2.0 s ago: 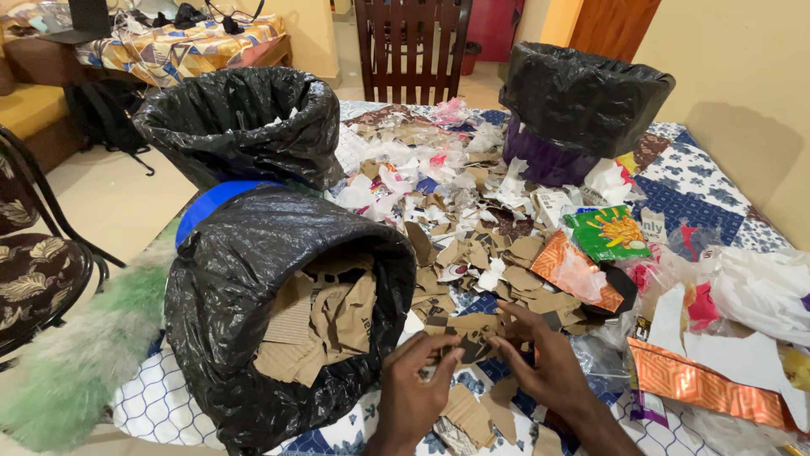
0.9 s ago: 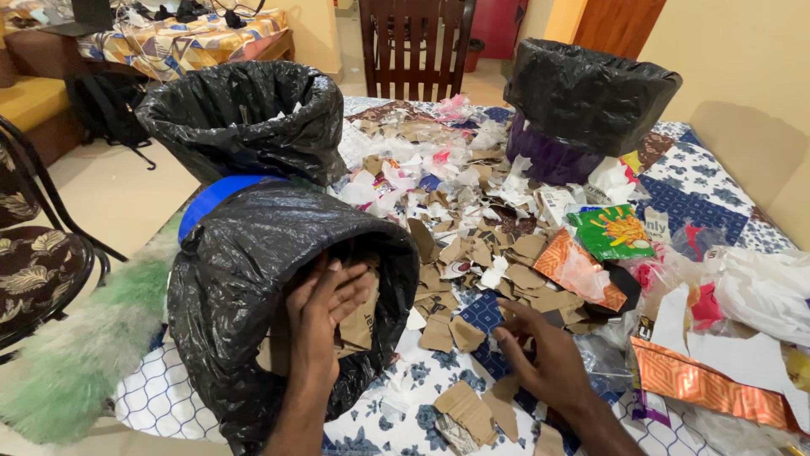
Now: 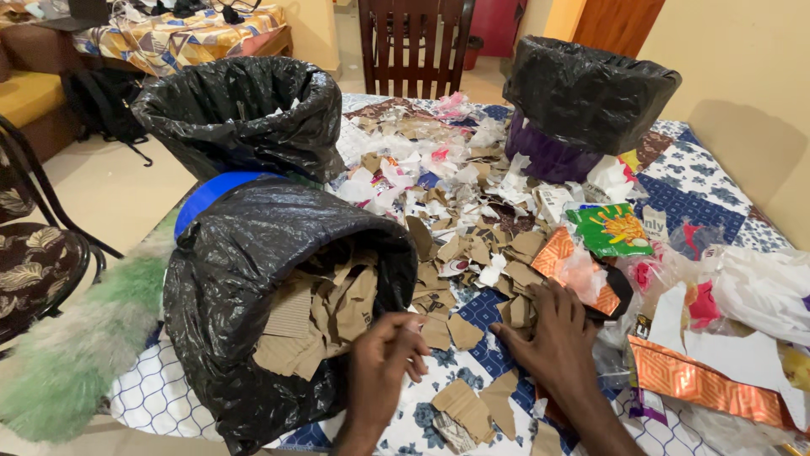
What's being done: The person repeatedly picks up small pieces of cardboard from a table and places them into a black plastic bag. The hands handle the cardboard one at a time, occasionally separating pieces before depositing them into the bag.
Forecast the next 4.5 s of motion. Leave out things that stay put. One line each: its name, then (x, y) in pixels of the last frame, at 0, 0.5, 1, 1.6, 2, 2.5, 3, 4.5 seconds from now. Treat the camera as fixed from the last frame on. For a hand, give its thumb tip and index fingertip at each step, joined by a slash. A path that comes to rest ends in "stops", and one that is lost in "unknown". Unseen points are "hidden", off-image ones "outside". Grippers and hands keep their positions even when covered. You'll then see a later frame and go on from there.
handful of cardboard scraps: (523, 310) (519, 314) (524, 301) (509, 301) (491, 325) hidden hidden hidden
small brown cardboard piece: hidden hidden hidden hidden (479, 362) (476, 359) (485, 339) hidden
left hand: (411, 323)/(425, 324) (453, 345)/(455, 337) (451, 343)/(453, 337) (450, 343)/(452, 332) (449, 340)/(448, 328) (468, 373)/(464, 339) (468, 368)/(462, 340) (319, 273)/(320, 261)
right hand: (495, 331)/(535, 283) (523, 326)/(531, 285) (558, 311)/(546, 281) (546, 320)/(540, 288) (517, 326)/(519, 288) (478, 356)/(479, 319) (505, 333)/(502, 300) (482, 351)/(481, 327)

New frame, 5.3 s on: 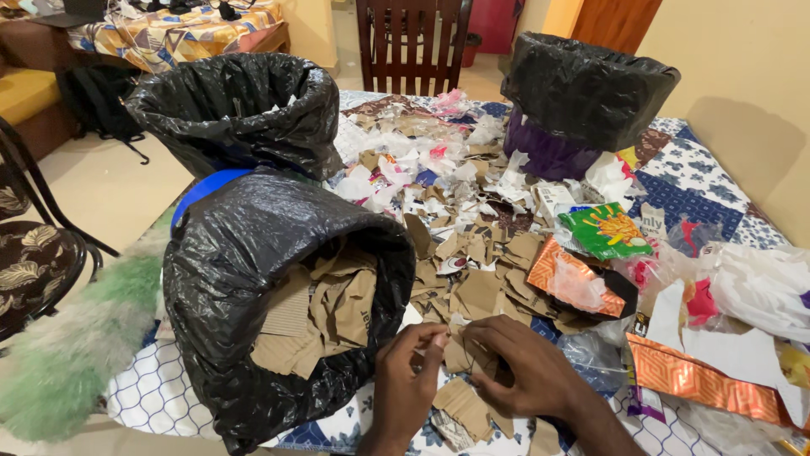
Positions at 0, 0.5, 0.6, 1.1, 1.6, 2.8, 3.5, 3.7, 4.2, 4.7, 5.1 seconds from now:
left hand: (437, 339)/(443, 331) (464, 359)/(450, 326) (463, 364)/(454, 329) (441, 372)/(442, 380) (443, 356)/(450, 348) (304, 299)/(304, 276) (302, 319)/(305, 290) (322, 333)/(335, 315) (446, 332)/(453, 327) (457, 341)/(453, 327) (465, 359)/(468, 348)
right hand: (477, 381)/(468, 334) (475, 372)/(472, 319) (473, 365)/(474, 319) (491, 335)/(491, 304) (495, 337)/(496, 302) (508, 324)/(511, 290) (490, 336)/(490, 321) (490, 339)/(480, 318) (503, 330)/(495, 299) (507, 330)/(508, 313) (500, 345)/(502, 315)

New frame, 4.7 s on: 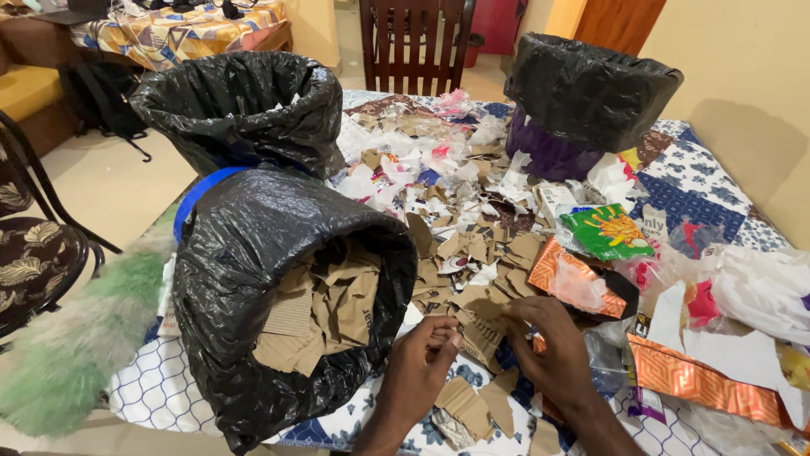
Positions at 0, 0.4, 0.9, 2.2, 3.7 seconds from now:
cardboard piece with printed date: (482, 329) (478, 334) (430, 322) hidden hidden
torn brown cardboard scraps: hidden hidden (480, 336) (475, 335) (465, 347)
left hand: (459, 339)/(455, 325) (467, 357)/(470, 346) (419, 341)/(421, 333) (319, 261)/(323, 236) (454, 355)/(458, 325)
right hand: (508, 328)/(510, 311) (501, 343)/(504, 313) (499, 341)/(506, 307) (475, 361)/(479, 318) (505, 347)/(496, 337)

